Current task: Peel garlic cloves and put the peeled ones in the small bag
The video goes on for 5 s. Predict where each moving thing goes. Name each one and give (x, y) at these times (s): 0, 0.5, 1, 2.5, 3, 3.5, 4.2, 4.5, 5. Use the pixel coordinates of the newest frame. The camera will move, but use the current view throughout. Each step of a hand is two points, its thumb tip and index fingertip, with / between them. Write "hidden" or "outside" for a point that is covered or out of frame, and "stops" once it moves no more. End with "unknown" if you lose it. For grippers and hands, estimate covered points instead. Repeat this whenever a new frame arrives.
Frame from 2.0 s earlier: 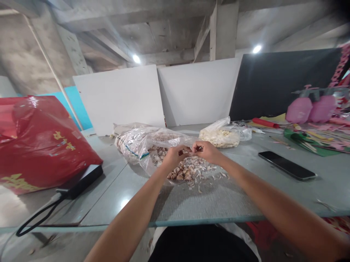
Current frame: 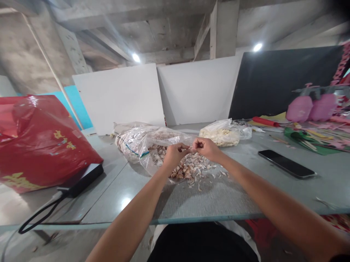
left hand: (191, 150)/(188, 149) (193, 149)/(188, 149) (193, 149)/(194, 147) (188, 145)/(186, 140) (188, 144)/(187, 144) (190, 147)/(190, 142) (189, 149)/(190, 145) stops
right hand: (192, 150)/(196, 149) (192, 147)/(194, 145) (193, 145)/(194, 146) (191, 145)/(188, 142) (191, 145)/(189, 144) (191, 144)/(188, 144) (191, 147)/(187, 148) (192, 149)/(189, 152) (192, 147)/(188, 148)

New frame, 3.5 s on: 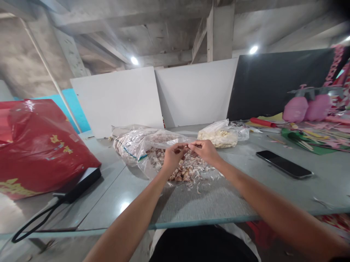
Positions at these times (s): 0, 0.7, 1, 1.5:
right hand: (189, 146)/(186, 146) (189, 149)/(186, 151) (190, 151)/(187, 155) (190, 149)/(186, 151)

